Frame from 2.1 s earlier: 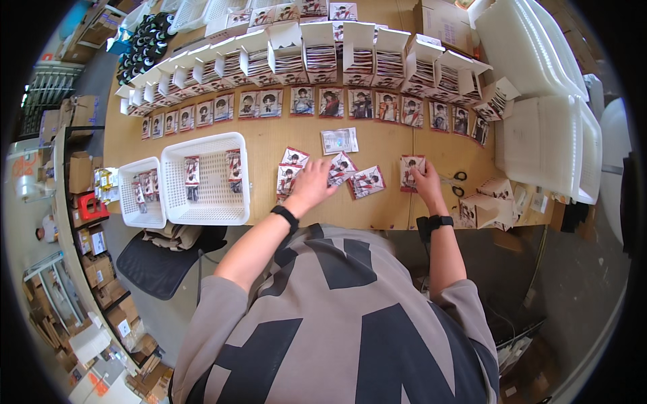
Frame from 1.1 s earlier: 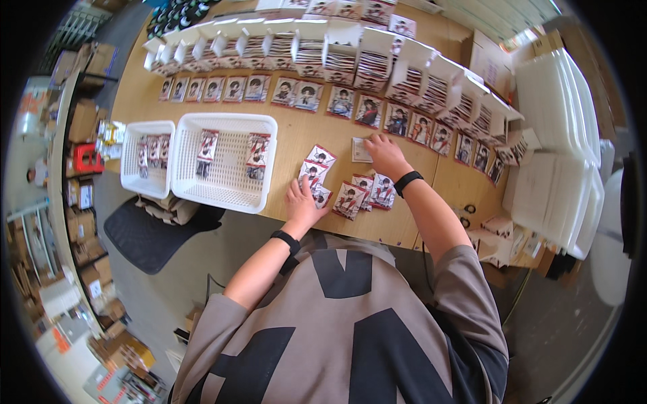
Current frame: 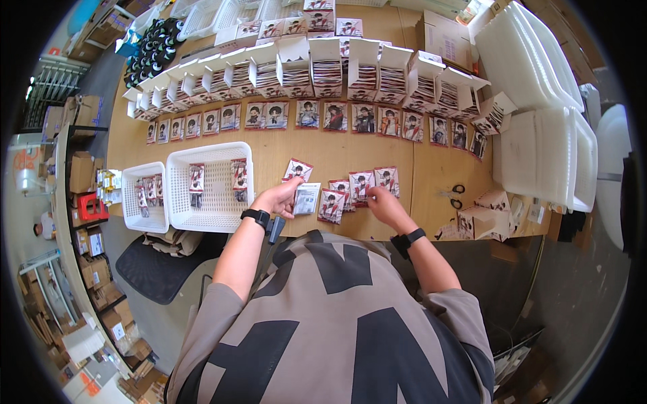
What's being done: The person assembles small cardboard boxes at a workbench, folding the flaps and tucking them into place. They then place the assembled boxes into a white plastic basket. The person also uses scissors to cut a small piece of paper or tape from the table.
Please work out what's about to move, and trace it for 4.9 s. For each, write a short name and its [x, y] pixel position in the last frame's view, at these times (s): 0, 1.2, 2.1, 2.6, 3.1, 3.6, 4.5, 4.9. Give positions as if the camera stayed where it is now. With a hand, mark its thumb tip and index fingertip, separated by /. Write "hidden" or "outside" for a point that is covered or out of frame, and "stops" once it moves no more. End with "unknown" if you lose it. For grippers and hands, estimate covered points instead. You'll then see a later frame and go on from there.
red and white card packet: [386, 181] [373, 181] [350, 186] [352, 195] [347, 196] [359, 195] stops
red and white card packet: [306, 198] [288, 184] [280, 187] [271, 181] stops
red and white card packet: [297, 171] [304, 171] [299, 172] [306, 169] [334, 182] hidden hidden hidden
left hand: [303, 180]/[309, 199] [310, 198]/[301, 172] [289, 196]/[274, 172] [299, 178]/[309, 154] [343, 192]/[334, 169] [309, 229]/[316, 190] [318, 221]/[317, 187] [384, 229]/[381, 196]
right hand: [370, 198]/[369, 195] [363, 193]/[384, 182] [355, 194]/[361, 188] [361, 202]/[366, 196] [355, 195]/[356, 197] [364, 191]/[362, 193] [472, 228]/[474, 235] [469, 232]/[468, 236]

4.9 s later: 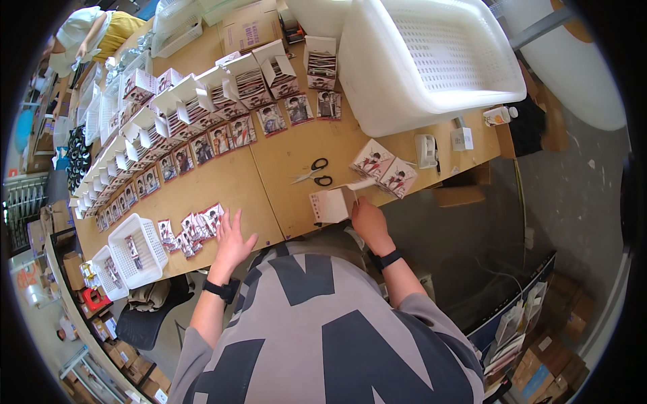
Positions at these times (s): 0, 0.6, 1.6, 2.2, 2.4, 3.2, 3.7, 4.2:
empty printed card box with open lid: [334, 205] [346, 192] [342, 211] [330, 201] [331, 181] [319, 133] stops
open box filled with card packets: [321, 66] [321, 66] [324, 61] [313, 59] [308, 62] stops
left hand: [254, 238]/[236, 211] [284, 219]/[279, 204] [325, 77]/[328, 71] [323, 78]/[318, 66] [309, 97]/[313, 81] [305, 185]/[305, 177] [299, 187]/[300, 183] [280, 204]/[276, 190]
right hand: [355, 204]/[359, 207] [375, 193]/[378, 196] [367, 223]/[367, 225] [356, 212]/[358, 211] [352, 196]/[357, 188] [341, 139]/[346, 134] [392, 180]/[403, 153] [367, 177]/[376, 146]

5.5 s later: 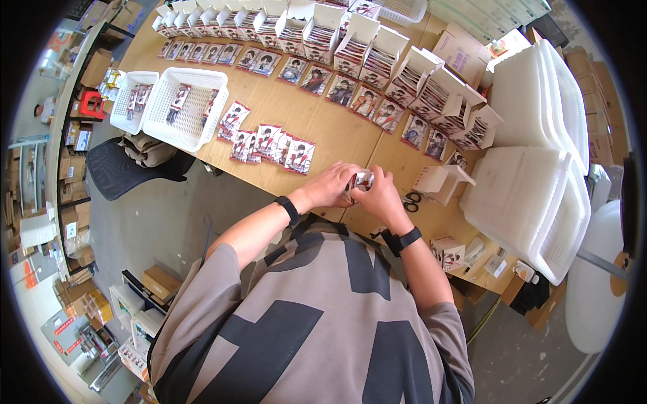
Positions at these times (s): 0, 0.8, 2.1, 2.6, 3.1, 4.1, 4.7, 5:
left hand: [349, 201]/[362, 172] [348, 196]/[355, 167] [354, 200]/[369, 154] [348, 209]/[359, 151] [345, 215]/[349, 160] [349, 216]/[353, 161] [345, 217]/[344, 160] [339, 216]/[349, 159]
right hand: [357, 191]/[373, 170] [392, 183]/[396, 183] [379, 187]/[367, 188] [369, 192]/[352, 195] [378, 198]/[358, 195] [365, 192]/[351, 187] [358, 192]/[344, 191] [363, 184]/[345, 180]

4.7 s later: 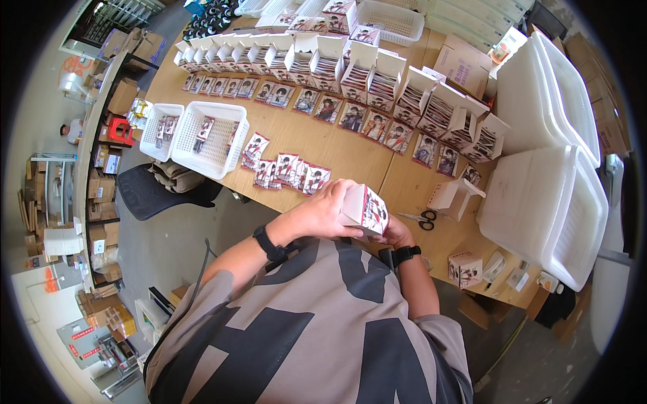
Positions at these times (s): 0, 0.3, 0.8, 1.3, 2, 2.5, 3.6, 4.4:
printed card box: [364, 210] [363, 209] [367, 210] [368, 202] [358, 187] [359, 188] [360, 190] [346, 171]
left hand: [357, 236]/[353, 182] [351, 235]/[356, 181] [354, 233]/[356, 188] [358, 225]/[358, 179] [345, 208]/[336, 157] [349, 194]/[335, 163] [349, 194]/[332, 173] [328, 173]/[312, 156]
right hand: [372, 213]/[359, 213] [376, 205]/[358, 202] [377, 208]/[364, 201] [382, 201]/[370, 200] [372, 199]/[365, 188] [369, 200]/[364, 185] [371, 199]/[366, 187] [400, 200]/[388, 181]

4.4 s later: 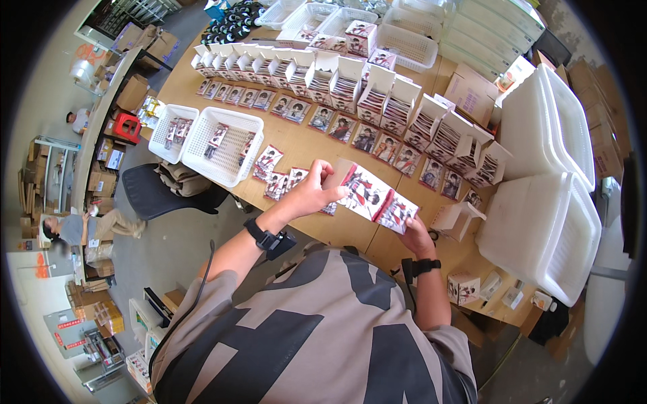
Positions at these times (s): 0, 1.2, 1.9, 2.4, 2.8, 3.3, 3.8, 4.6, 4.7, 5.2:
printed card box: [361, 190] [317, 181] [270, 157] [380, 203] [453, 260] [467, 252] stops
printed card box: [463, 289] [463, 289] [463, 289] [463, 289] [463, 289] [463, 289] [459, 296] [409, 244] [413, 243] [404, 247]
stack of card packets: [397, 213] [369, 211] stops
red and white card packet: hidden [346, 184] [349, 190] [345, 195] [342, 200] stops
left hand: [344, 190]/[328, 172] [294, 185]/[293, 174] [255, 171]/[258, 161] [358, 230]/[361, 188] [389, 237]/[395, 216] [383, 240]/[387, 225] [396, 255]/[403, 232] [401, 254]/[417, 226] [401, 254]/[419, 226] [392, 259]/[409, 226]
right hand: [407, 219]/[396, 201] [353, 183]/[355, 176] [357, 182]/[358, 176] [385, 224]/[405, 188] [431, 273]/[462, 261] [438, 277]/[462, 270] [457, 299]/[482, 284] [406, 248]/[425, 226] [408, 247]/[423, 226] [410, 256]/[416, 230]

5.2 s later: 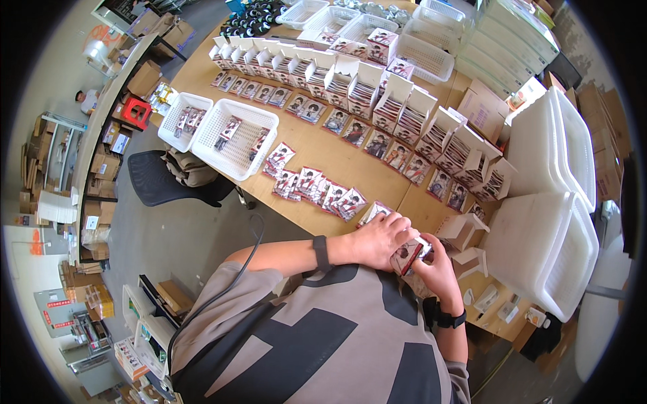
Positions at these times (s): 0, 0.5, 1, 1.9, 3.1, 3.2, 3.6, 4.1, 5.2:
printed card box: [409, 254] [415, 248] [401, 222] [422, 212] [416, 244] [417, 243] [414, 218] [409, 219] [376, 212]
left hand: [397, 264]/[418, 233] [392, 256]/[412, 221] [389, 236]/[404, 199] [422, 231]/[431, 217] [402, 257]/[435, 225] [402, 257]/[434, 225] [397, 235]/[426, 191] [392, 238]/[416, 193] [352, 234]/[370, 179]
right hand: [415, 262]/[422, 238] [432, 264]/[430, 237] [418, 254]/[419, 239] [434, 232]/[415, 213] [432, 239]/[413, 223] [432, 239]/[413, 223] [429, 222]/[415, 208] [427, 223]/[411, 209] [434, 231]/[420, 219]

